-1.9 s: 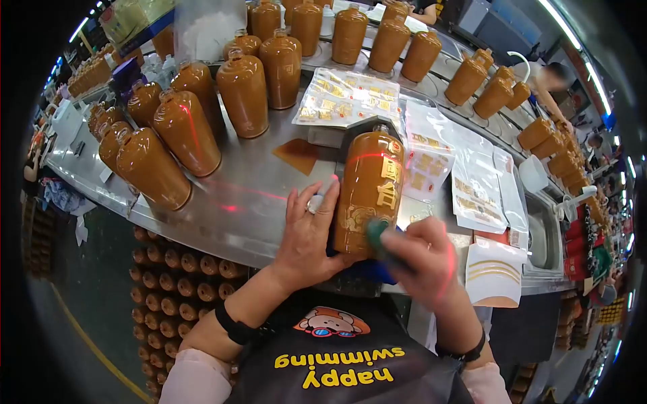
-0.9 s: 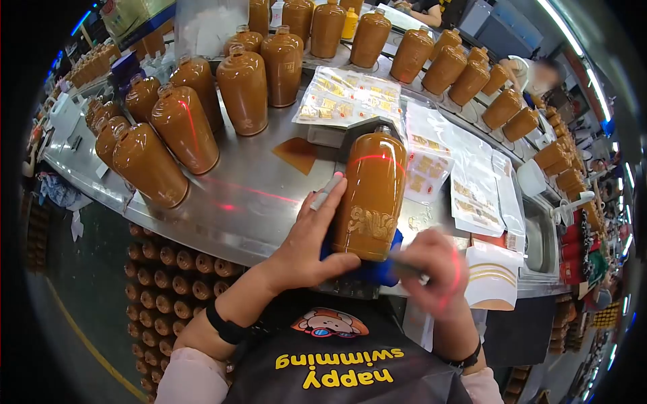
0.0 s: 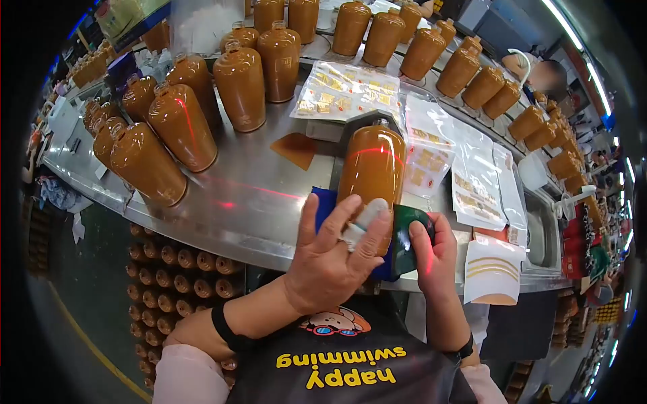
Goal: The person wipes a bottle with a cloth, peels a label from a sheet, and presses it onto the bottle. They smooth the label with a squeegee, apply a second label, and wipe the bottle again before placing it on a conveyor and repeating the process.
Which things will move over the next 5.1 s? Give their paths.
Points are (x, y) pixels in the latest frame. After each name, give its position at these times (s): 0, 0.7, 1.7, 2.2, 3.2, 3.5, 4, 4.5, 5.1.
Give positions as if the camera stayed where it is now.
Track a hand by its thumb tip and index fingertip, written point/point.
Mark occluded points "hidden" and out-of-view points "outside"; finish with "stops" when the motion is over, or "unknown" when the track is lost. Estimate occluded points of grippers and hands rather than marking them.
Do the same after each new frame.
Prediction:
green squeegee: (410, 237) (401, 243) (417, 250) (448, 257) (510, 271) (449, 263) hidden hidden (417, 261)
thin gold strip decal: (493, 259) (493, 259) (493, 259) (485, 258) (436, 272) (398, 280) (374, 258) (356, 241) (367, 244)
left hand: (377, 259)/(383, 215) (376, 266)/(378, 218) (344, 258)/(352, 226) (349, 247)/(330, 199) (366, 255)/(376, 212) (392, 281)/(398, 254) (368, 268)/(354, 254) (331, 231)/(323, 226) (346, 234)/(328, 202)
right hand: (411, 224)/(411, 223) (410, 230)/(409, 226) (421, 245)/(423, 231) (491, 276)/(490, 264) (493, 267)/(496, 263) (410, 277)/(418, 270) (375, 277)/(382, 260) (382, 250)/(386, 250) (392, 254)/(397, 253)

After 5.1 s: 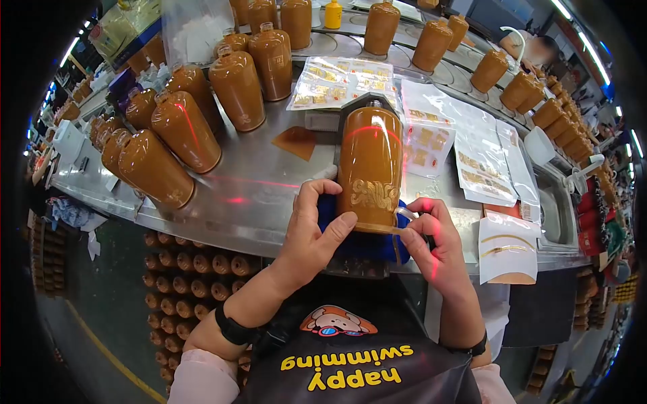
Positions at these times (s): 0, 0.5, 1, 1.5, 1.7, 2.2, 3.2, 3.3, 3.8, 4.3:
brown ceramic bottle: (370, 169) (360, 162) (362, 159) (361, 158) (363, 159) (363, 158) (376, 162) (377, 163) stops
green squeegee: (429, 240) (419, 233) (411, 222) (409, 222) (413, 225) (413, 223) (436, 233) (436, 235) (439, 239) (446, 244)
thin gold strip decal: (377, 228) (370, 220) (369, 217) (368, 215) (371, 217) (365, 215) (399, 227) (401, 229) (407, 230) (409, 231)
left hand: (353, 218)/(334, 189) (352, 215)/(327, 177) (353, 214)/(327, 174) (353, 213)/(326, 172) (356, 214)/(329, 174) (346, 211)/(324, 177) (356, 248)/(369, 251) (358, 251)/(371, 252) (368, 254)/(381, 253) (366, 239)/(370, 239)
right hand: (402, 235)/(407, 234) (394, 228)/(398, 228) (379, 219)/(394, 224) (380, 218)/(395, 227) (386, 222)/(399, 231) (383, 219)/(395, 228) (409, 243)/(412, 236) (411, 246)/(413, 239) (413, 251)/(410, 240) (424, 259)/(416, 238)

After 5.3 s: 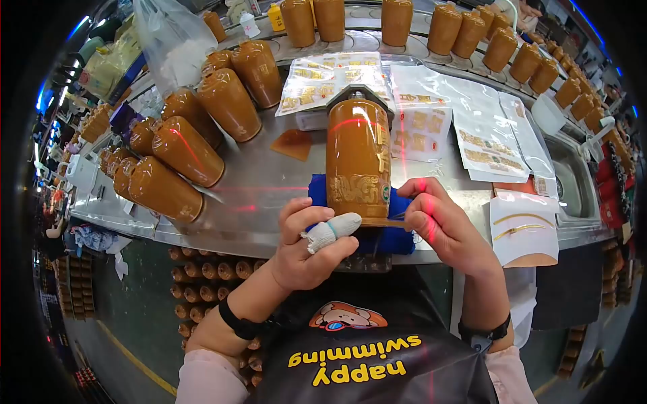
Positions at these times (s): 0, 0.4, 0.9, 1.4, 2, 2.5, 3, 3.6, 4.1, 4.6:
green squeegee: (433, 225) (432, 223) (449, 220) stops
thin gold strip decal: (384, 222) (397, 223) (392, 222) (406, 223) (390, 223) (396, 224) (389, 222) (384, 222) (398, 222) (398, 222)
left hand: (348, 245)/(351, 246) (369, 242)/(382, 235) (349, 244)/(354, 243) (368, 248)/(382, 247) (352, 238)/(356, 237) (360, 236)/(365, 228) (361, 218)/(342, 191) (340, 237)/(337, 225) (361, 246)/(375, 247) (360, 242)/(372, 245)
right hand: (405, 227)/(413, 228) (405, 236)/(415, 231) (425, 229)/(433, 229) stops

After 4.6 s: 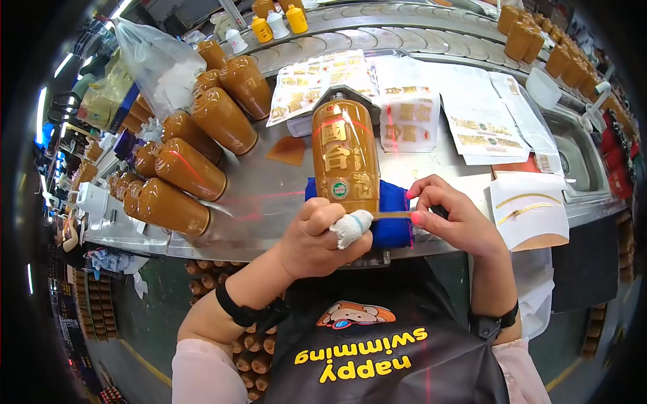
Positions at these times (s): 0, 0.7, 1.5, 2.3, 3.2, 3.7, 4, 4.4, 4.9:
green squeegee: (439, 211) (439, 213) (430, 211) (428, 211) (422, 210) (419, 212) (419, 212) hidden hidden
thin gold strip decal: (387, 214) (382, 216) (377, 216) (382, 217) (373, 216) (370, 217) (375, 216) (365, 217) (357, 217)
left hand: (353, 238)/(363, 239) (346, 239)/(354, 237) (339, 240)/(347, 238) (351, 236)/(364, 237) (340, 243)/(349, 241) (342, 240)/(354, 239) (348, 239)/(363, 242) (343, 239)/(353, 241) (356, 223)/(349, 188)
right hand: (413, 218)/(424, 220) (414, 223)/(425, 224) (405, 219)/(416, 222) (402, 222)/(415, 222) (395, 220)/(409, 219) (393, 222)/(405, 220) (391, 220)/(405, 219) (388, 220)/(400, 217) (390, 225)/(399, 215)

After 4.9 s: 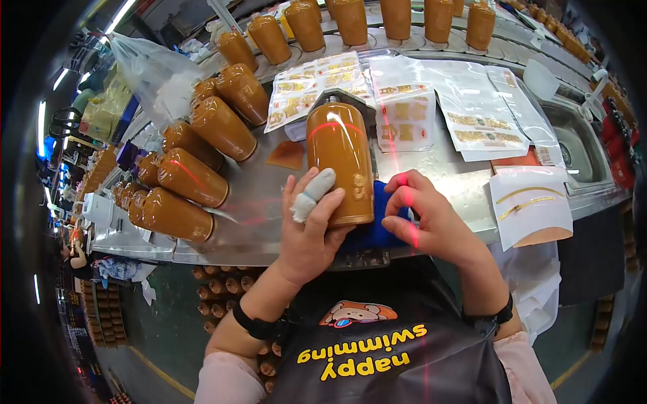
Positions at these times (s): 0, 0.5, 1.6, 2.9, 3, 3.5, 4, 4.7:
green squeegee: hidden hidden hidden hidden hidden hidden (425, 194) (379, 218)
left hand: (354, 224)/(345, 191) (352, 209)/(337, 178) (357, 208)/(335, 169) (335, 209)/(321, 173) (327, 209)/(317, 173) (335, 244)/(346, 234) (340, 231)/(344, 209) (350, 226)/(321, 178)
right hand: (387, 225)/(395, 215) (373, 231)/(385, 218) (372, 231)/(385, 220) (370, 232)/(384, 222) (370, 232)/(384, 222) (371, 232)/(384, 221) (419, 188)/(418, 167) (374, 197)/(378, 191)

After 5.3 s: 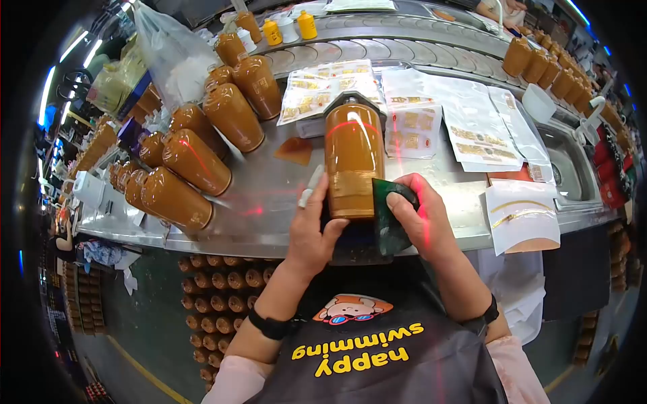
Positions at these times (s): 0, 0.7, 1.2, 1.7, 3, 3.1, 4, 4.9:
brown ceramic bottle: (354, 160) (362, 162) (360, 161) (341, 177) (354, 160) stops
green squeegee: (392, 214) (407, 211) hidden hidden hidden hidden hidden hidden
small gold text label: hidden hidden (525, 125) (526, 125) (361, 149) (357, 148) (354, 150) (362, 148)
left hand: (354, 222)/(328, 174) (366, 227)/(387, 214) (329, 213)/(320, 174) (305, 226)/(296, 189) (363, 226)/(325, 159) (363, 223)/(324, 159) (331, 165)/(320, 141) (352, 134)/(329, 115)
right hand: (389, 199)/(392, 192) (406, 196)/(402, 189) (533, 144)/(523, 131) (531, 123)/(535, 122) (375, 138)/(378, 128) (372, 136)/(376, 127) (364, 139)/(373, 126) (368, 139)/(380, 131)

